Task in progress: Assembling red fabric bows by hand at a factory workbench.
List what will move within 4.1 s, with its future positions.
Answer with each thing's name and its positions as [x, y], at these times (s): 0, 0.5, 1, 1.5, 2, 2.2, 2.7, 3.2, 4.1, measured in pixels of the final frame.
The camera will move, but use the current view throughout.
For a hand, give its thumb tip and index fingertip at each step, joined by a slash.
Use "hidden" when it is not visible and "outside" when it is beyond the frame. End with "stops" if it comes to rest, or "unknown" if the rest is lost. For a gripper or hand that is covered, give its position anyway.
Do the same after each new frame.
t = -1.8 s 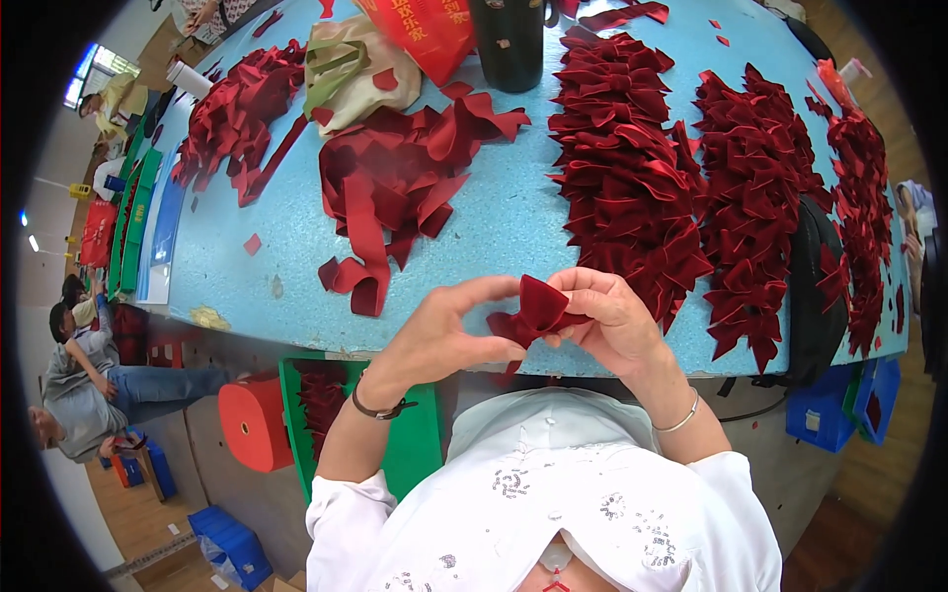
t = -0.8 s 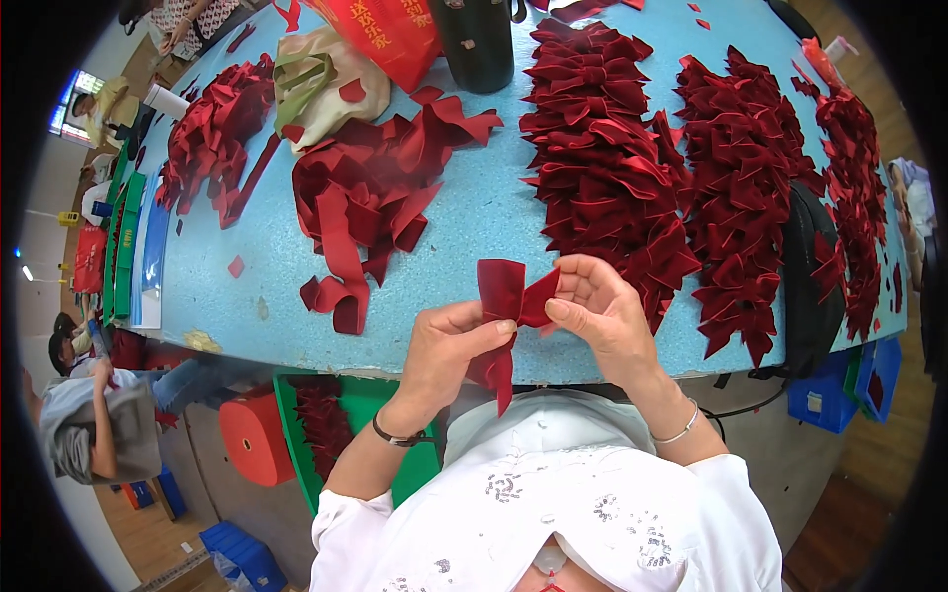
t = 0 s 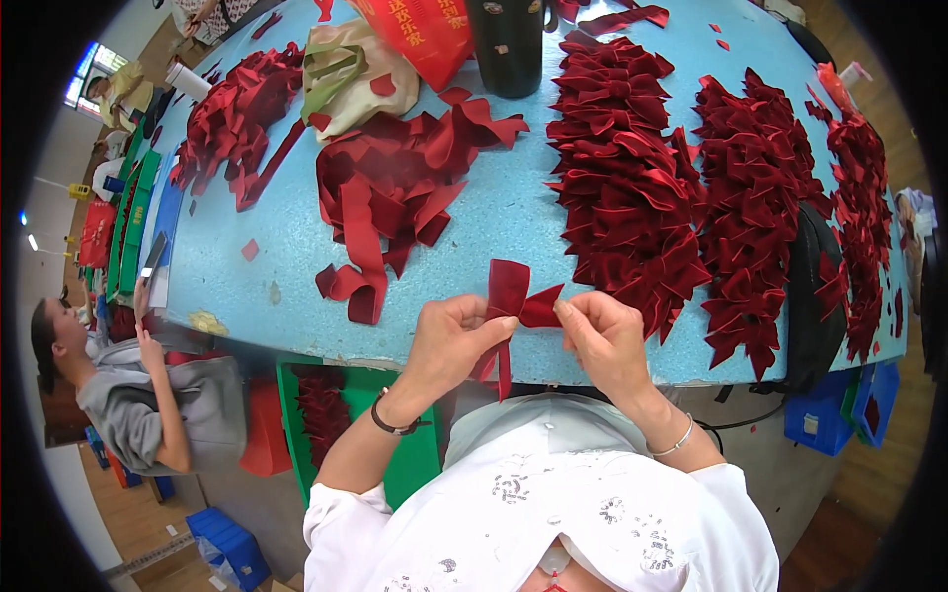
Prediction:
dark red fabric bow: [514, 312] [478, 304] [454, 313] [457, 312] [443, 304] [461, 316] [458, 315] [454, 319] [477, 295]
left hand: [513, 322]/[503, 318] [453, 298]/[439, 279] [431, 315]/[416, 305] [431, 316]/[413, 297] [463, 332]/[447, 313] [433, 362]/[414, 340] [454, 343]/[441, 331] [437, 344]/[419, 340] [457, 280]/[450, 280]
right hand: [560, 305]/[562, 321] [529, 291]/[527, 280] [475, 304]/[470, 295] [480, 314]/[474, 306] [484, 317]/[468, 312] [480, 315]/[472, 308] [475, 315]/[471, 306] [466, 327]/[465, 310] [491, 308]/[480, 306]

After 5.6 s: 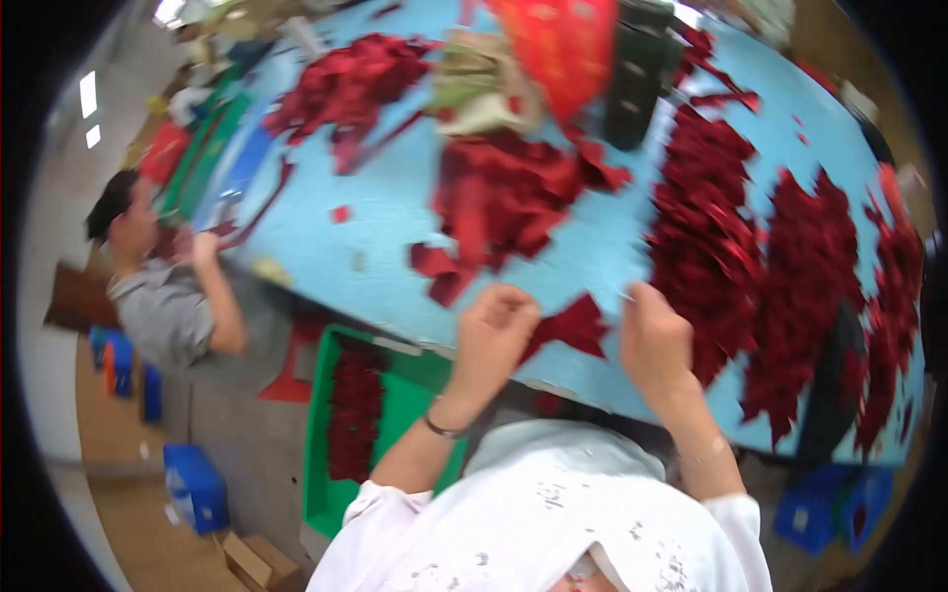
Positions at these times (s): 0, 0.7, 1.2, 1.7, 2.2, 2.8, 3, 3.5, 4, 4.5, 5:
dark red fabric bow: [557, 327] [584, 332] [579, 332] [580, 325] [580, 325] [580, 325] [580, 325] [562, 330] [557, 331] [549, 336] [545, 340]
left hand: [537, 305]/[530, 303] [591, 333]/[586, 326] [577, 341]/[575, 330] [555, 330]/[557, 312] [580, 333]/[587, 320] [583, 326]/[589, 302] [590, 342]/[594, 329] [598, 355]/[604, 330] [494, 313]/[494, 297] [533, 327]/[534, 315] [496, 334]/[485, 326]
right hand: [629, 307]/[628, 296] [597, 286]/[592, 283] [583, 288]/[581, 284] [653, 324]/[654, 313] [635, 348]/[639, 335] [661, 341]/[665, 328] [653, 346]/[656, 334] [633, 353]/[634, 341] [631, 340]/[634, 334] [552, 330]/[554, 326] [550, 325]/[555, 321]

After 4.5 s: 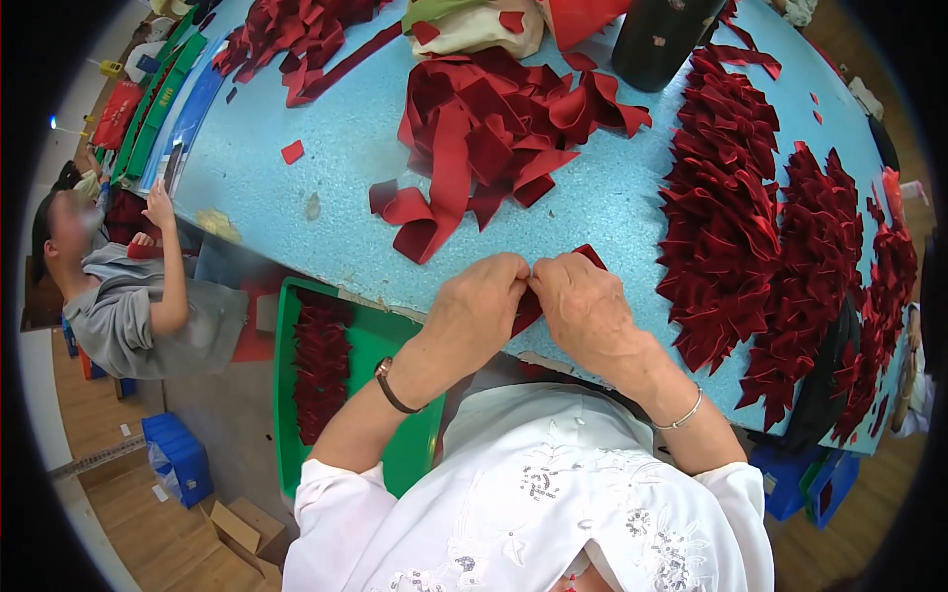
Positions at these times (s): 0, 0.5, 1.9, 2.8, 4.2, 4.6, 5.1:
dark red fabric bow: [536, 293] [532, 297] [555, 298] [574, 296] [557, 302] [560, 309] [573, 301]
left hand: [518, 283]/[520, 269] [474, 293]/[459, 283] [536, 292]/[520, 257] [551, 308]/[521, 251] [538, 328]/[518, 281] [551, 319]/[543, 290] [479, 263]/[468, 254]
right hand: [540, 286]/[544, 282] [539, 280]/[544, 276] [560, 304]/[564, 270] [589, 304]/[591, 275] [561, 313]/[565, 302] [563, 324]/[568, 298] [572, 315]/[580, 288]

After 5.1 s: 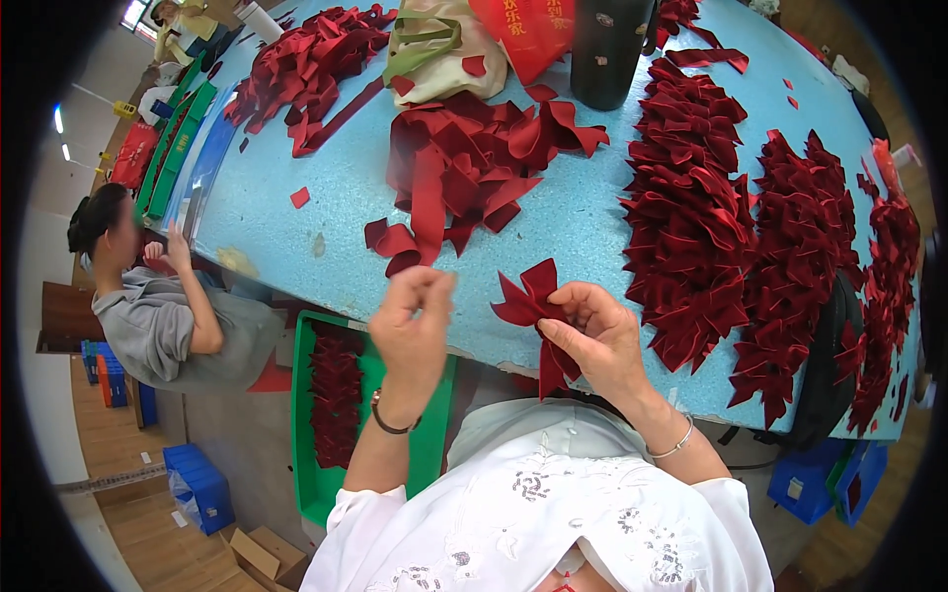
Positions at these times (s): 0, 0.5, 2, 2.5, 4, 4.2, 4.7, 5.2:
dark red fabric bow: [545, 314] [545, 310] [533, 322] [534, 322] [554, 294] [552, 290] [551, 294] [549, 297]
left hand: [455, 285]/[445, 278] [514, 300]/[507, 286] [509, 286]/[515, 259] [515, 285]/[522, 262] [523, 234]/[514, 207] [521, 278]/[530, 250] [539, 321]/[560, 274] [537, 302]/[563, 252]
right hand: [543, 325]/[549, 300] [542, 324]/[550, 297] [534, 338]/[537, 318] unknown

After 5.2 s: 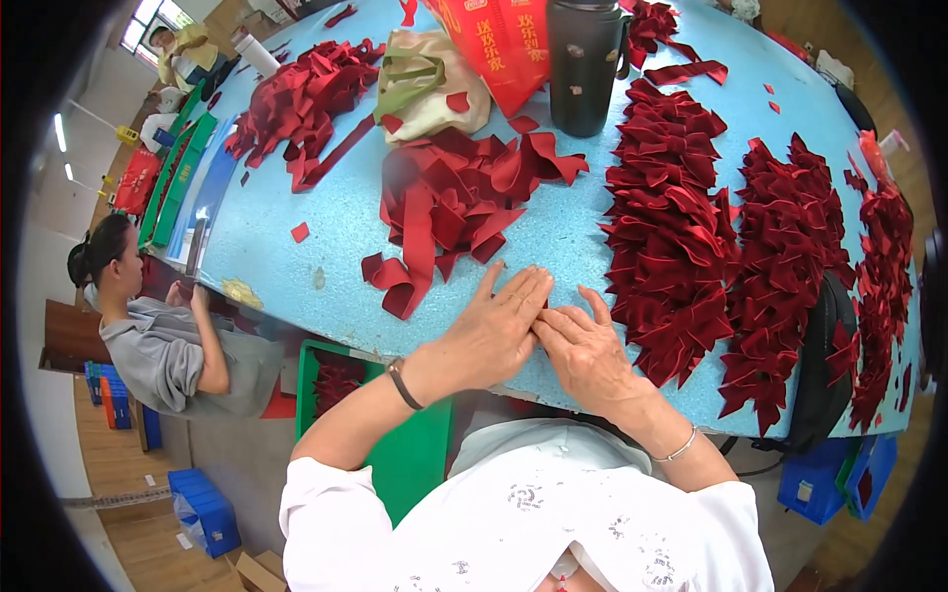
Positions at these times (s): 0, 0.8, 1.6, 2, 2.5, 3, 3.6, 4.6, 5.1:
left hand: [524, 325]/[545, 276] [541, 293]/[540, 291] [544, 260]/[549, 241] [554, 262]/[560, 235] [543, 248]/[554, 221] [487, 237]/[484, 223] [549, 331]/[548, 321] [536, 348]/[558, 331] [542, 352]/[564, 331]
right hand: [554, 344]/[539, 325] [551, 342]/[540, 326] [548, 333]/[537, 318] [552, 342]/[539, 326] [551, 340]/[539, 325] [597, 320]/[598, 299] [563, 314]/[556, 335] [580, 381]/[587, 365] [580, 370]/[588, 363]

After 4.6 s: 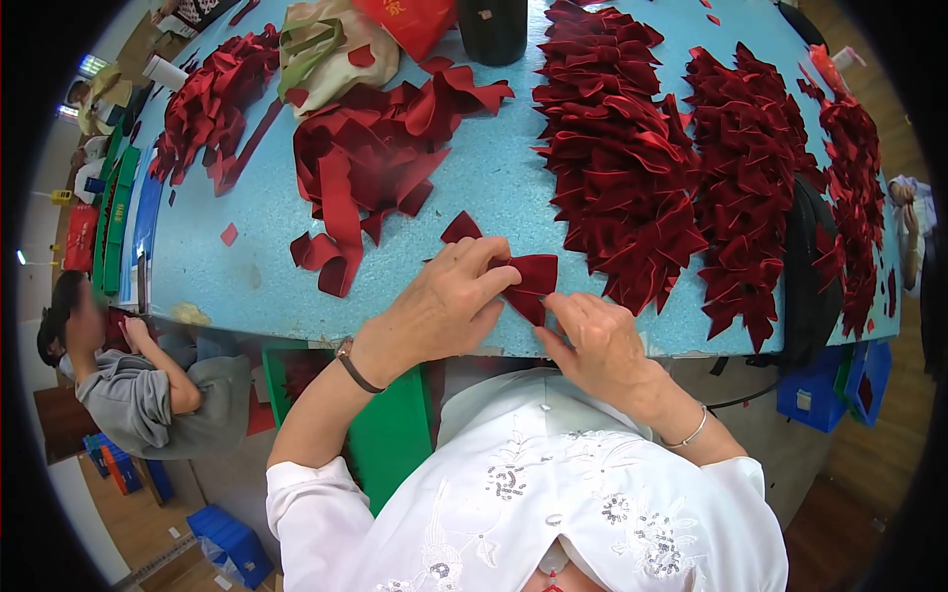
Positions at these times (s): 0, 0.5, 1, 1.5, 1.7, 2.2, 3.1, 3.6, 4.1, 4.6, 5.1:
left hand: [491, 300]/[511, 277] [499, 304]/[517, 275] [502, 304]/[514, 285] [508, 310]/[523, 283] [507, 302]/[521, 282] [507, 292]/[514, 278] [504, 289]/[508, 275] [502, 298]/[508, 285] [510, 281]/[517, 264] stops
right hand: [547, 328]/[551, 309] [545, 315]/[552, 306] [554, 314]/[558, 302] [555, 311]/[558, 303] [549, 316]/[553, 309] [537, 316]/[545, 307] [541, 299]/[541, 279] [551, 319]/[541, 299] [551, 330]/[540, 305] [549, 337]/[538, 318] [554, 347]/[542, 334]

